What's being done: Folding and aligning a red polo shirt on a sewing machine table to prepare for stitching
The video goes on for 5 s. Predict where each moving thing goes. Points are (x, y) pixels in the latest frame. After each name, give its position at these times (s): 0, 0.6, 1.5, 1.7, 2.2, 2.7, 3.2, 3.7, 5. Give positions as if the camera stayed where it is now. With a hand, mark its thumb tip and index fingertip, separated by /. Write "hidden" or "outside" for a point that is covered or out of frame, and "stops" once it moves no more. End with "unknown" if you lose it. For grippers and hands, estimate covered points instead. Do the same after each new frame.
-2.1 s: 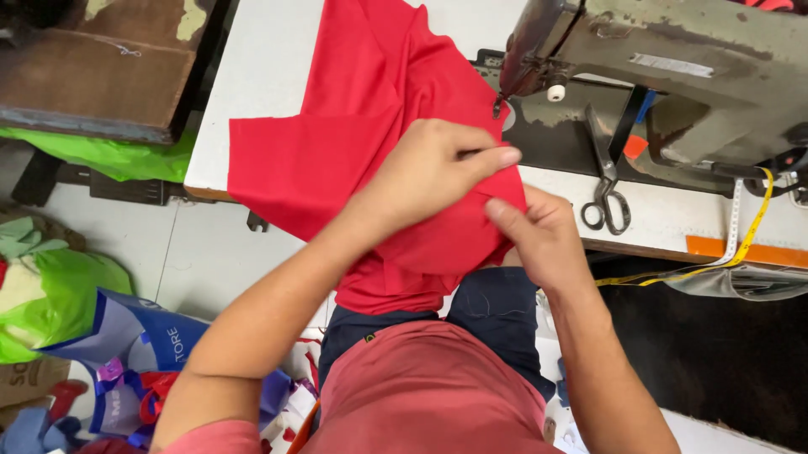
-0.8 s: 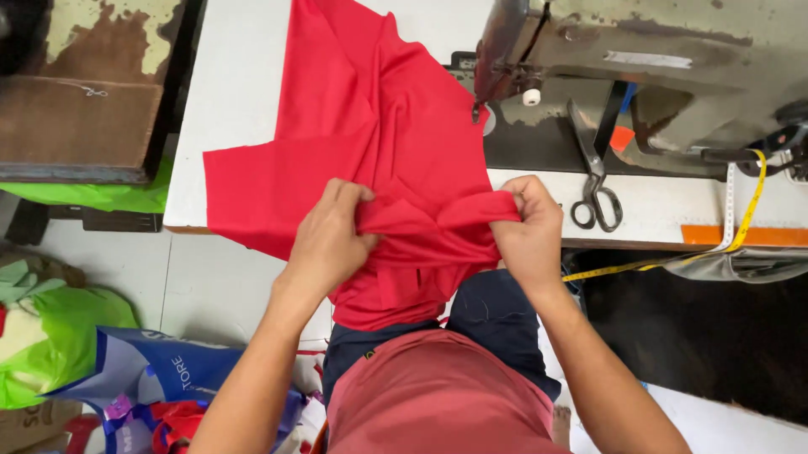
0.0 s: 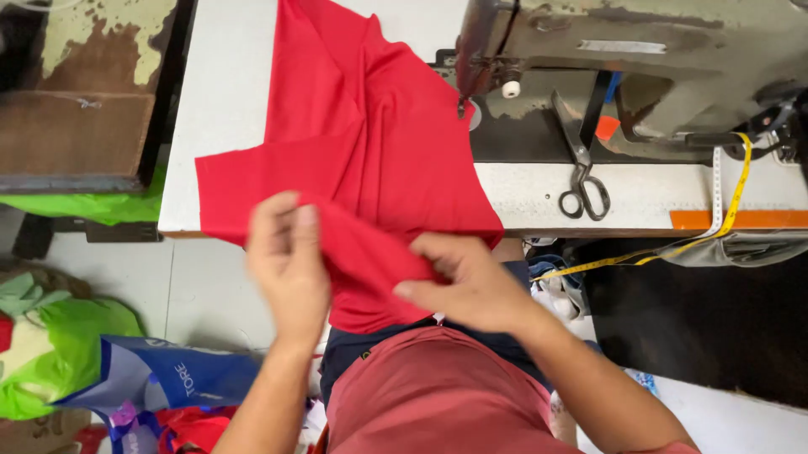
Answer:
red polo shirt: (360, 170) (365, 156) (381, 159) (364, 147) (367, 123) (362, 137) (356, 128) (350, 132) (359, 145)
black-handled metal scissors: (579, 161) (579, 161) (579, 139) (589, 146) stops
left hand: (300, 210)/(289, 196) (435, 89)/(423, 85) (432, 122)/(423, 121) (415, 124)/(406, 122) (405, 118)/(402, 123) (449, 118)/(443, 117) (443, 121)/(446, 110) (442, 122)/(437, 121) (443, 149)/(451, 130)
right hand: (394, 292)/(393, 274) (479, 271)/(506, 250) (569, 140)/(565, 126) (452, 148)/(442, 128) (429, 166)/(426, 145) (461, 146)/(453, 119) (452, 149)/(445, 133) (454, 161)/(449, 144) (444, 161)/(448, 133)

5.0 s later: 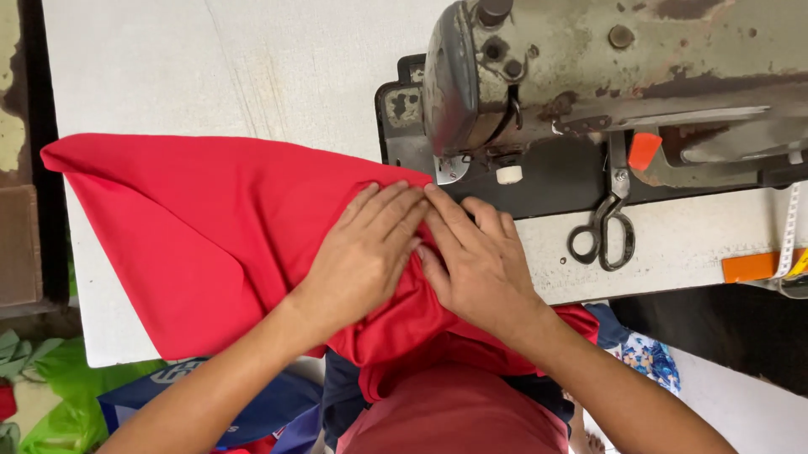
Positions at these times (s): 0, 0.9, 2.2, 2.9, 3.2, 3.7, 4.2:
red polo shirt: (303, 252) (311, 240) (337, 262) (347, 273) (348, 271) (333, 259) (321, 253)
left hand: (417, 237)/(427, 205) (437, 225)/(438, 177) (458, 239)/(454, 185) (474, 267)/(463, 259) (483, 261)/(470, 255) (473, 261)/(459, 251) (452, 237)/(440, 229)
right hand: (421, 246)/(424, 206) (469, 134)/(485, 154) (659, 196)/(662, 173) (494, 276)/(483, 235) (492, 278)/(486, 235) (480, 277)/(484, 239) (469, 272)/(464, 226)

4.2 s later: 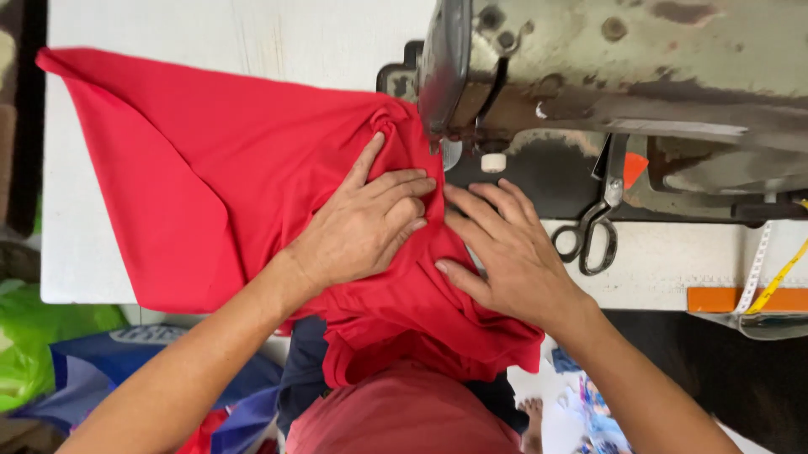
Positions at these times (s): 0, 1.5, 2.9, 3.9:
red polo shirt: (297, 221) (314, 234) (275, 218) (281, 214)
left hand: (430, 224)/(420, 215) (311, 272)/(241, 230) (391, 230)/(391, 209) (429, 255)/(426, 245)
right hand: (443, 263)/(445, 217) (526, 346)/(525, 328) (438, 279)/(449, 267) (434, 293)/(444, 250)

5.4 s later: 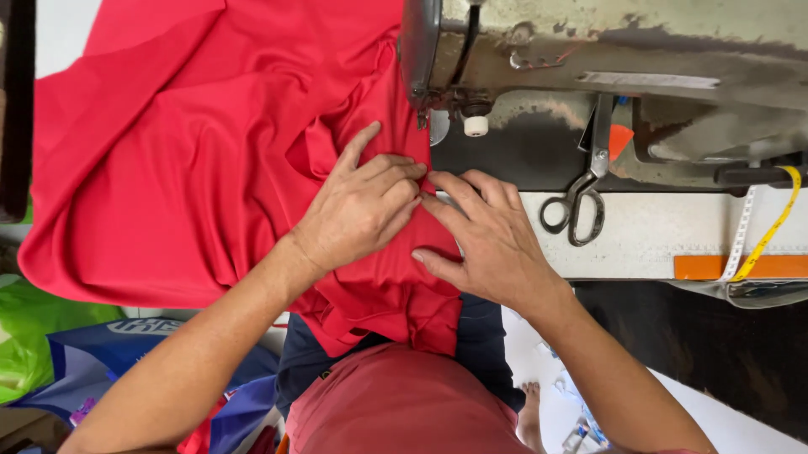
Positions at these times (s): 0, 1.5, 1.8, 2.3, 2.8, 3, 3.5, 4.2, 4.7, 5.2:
red polo shirt: (265, 177) (251, 180) (257, 187) (281, 180) (256, 149) (256, 141) (256, 152) (254, 155) (245, 154) (242, 159)
left hand: (423, 198)/(411, 196) (416, 178)/(416, 159) (303, 249)/(222, 205) (261, 120)/(236, 39) (333, 116)/(337, 113) (364, 183)/(376, 185) (408, 200)/(409, 194) (394, 192)/(412, 189) (402, 190)/(413, 189) (411, 192)/(410, 189)
right hand: (419, 254)/(420, 200) (410, 242)/(419, 181) (475, 307)/(470, 295) (422, 364)/(421, 363) (404, 268)/(412, 226) (396, 261)/(403, 214) (402, 270)/(412, 212) (402, 273)/(410, 213) (399, 270)/(409, 209) (403, 266)/(410, 210)

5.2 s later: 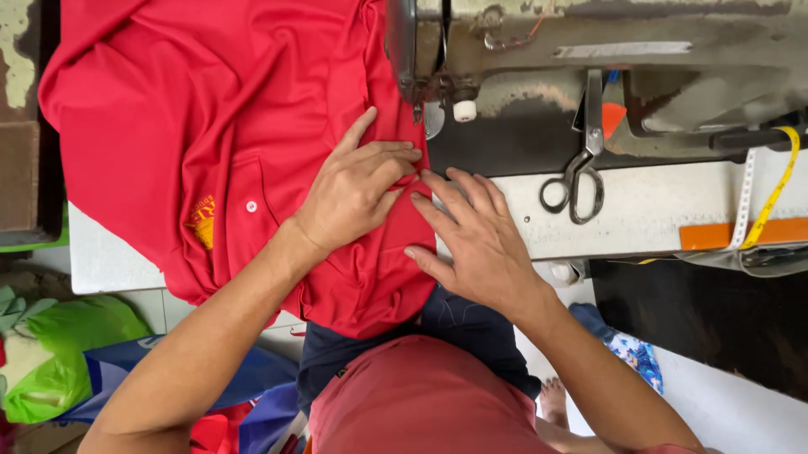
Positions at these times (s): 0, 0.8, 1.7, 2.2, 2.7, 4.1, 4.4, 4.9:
red polo shirt: (252, 158) (255, 158) (256, 162) (252, 153) (257, 164) (272, 159) (266, 170) (263, 164)
left hand: (411, 178)/(410, 176) (422, 170)/(416, 163) (427, 187)/(420, 185) (418, 162)/(415, 158) (302, 239)/(216, 202) (402, 214)/(404, 162) (395, 189)/(400, 181) (393, 194)/(404, 191)
right hand: (409, 251)/(412, 196) (409, 234)/(411, 181) (411, 245)/(416, 199) (408, 224)/(414, 176) (461, 300)/(454, 295) (405, 244)/(412, 199) stops

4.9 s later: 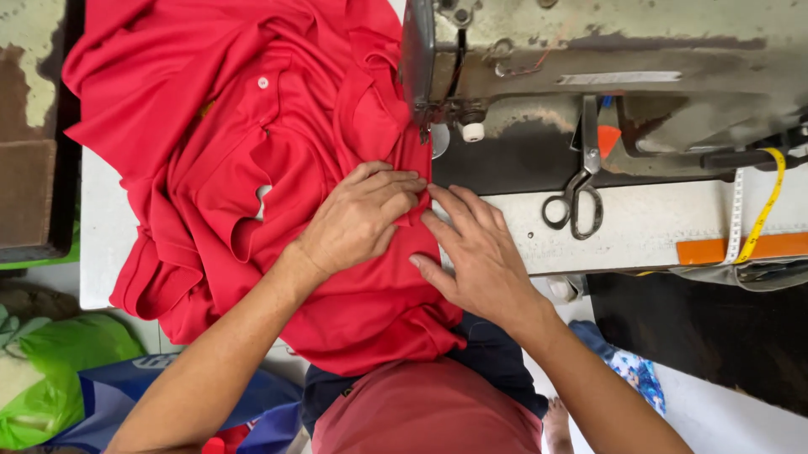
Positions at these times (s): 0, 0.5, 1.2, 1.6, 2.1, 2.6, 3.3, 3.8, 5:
red polo shirt: (278, 183) (270, 182) (272, 180) (268, 176) (270, 181) (270, 181) (269, 182) (272, 184) (259, 151)
left hand: (402, 211)/(413, 208) (416, 200)/(413, 192) (423, 204)/(416, 200) (419, 185)/(412, 180) (418, 188)/(413, 185) (410, 193)/(396, 190) (417, 192)/(410, 198) (429, 196)/(417, 197) (253, 64)/(265, 11)
right hand: (415, 260)/(422, 216) (417, 253)/(422, 208) (418, 250)/(423, 210) (417, 234)/(424, 194) (419, 235)/(422, 192) (422, 253)/(424, 209) (421, 251)/(422, 205) (420, 250)/(423, 206) (400, 333)/(395, 295)

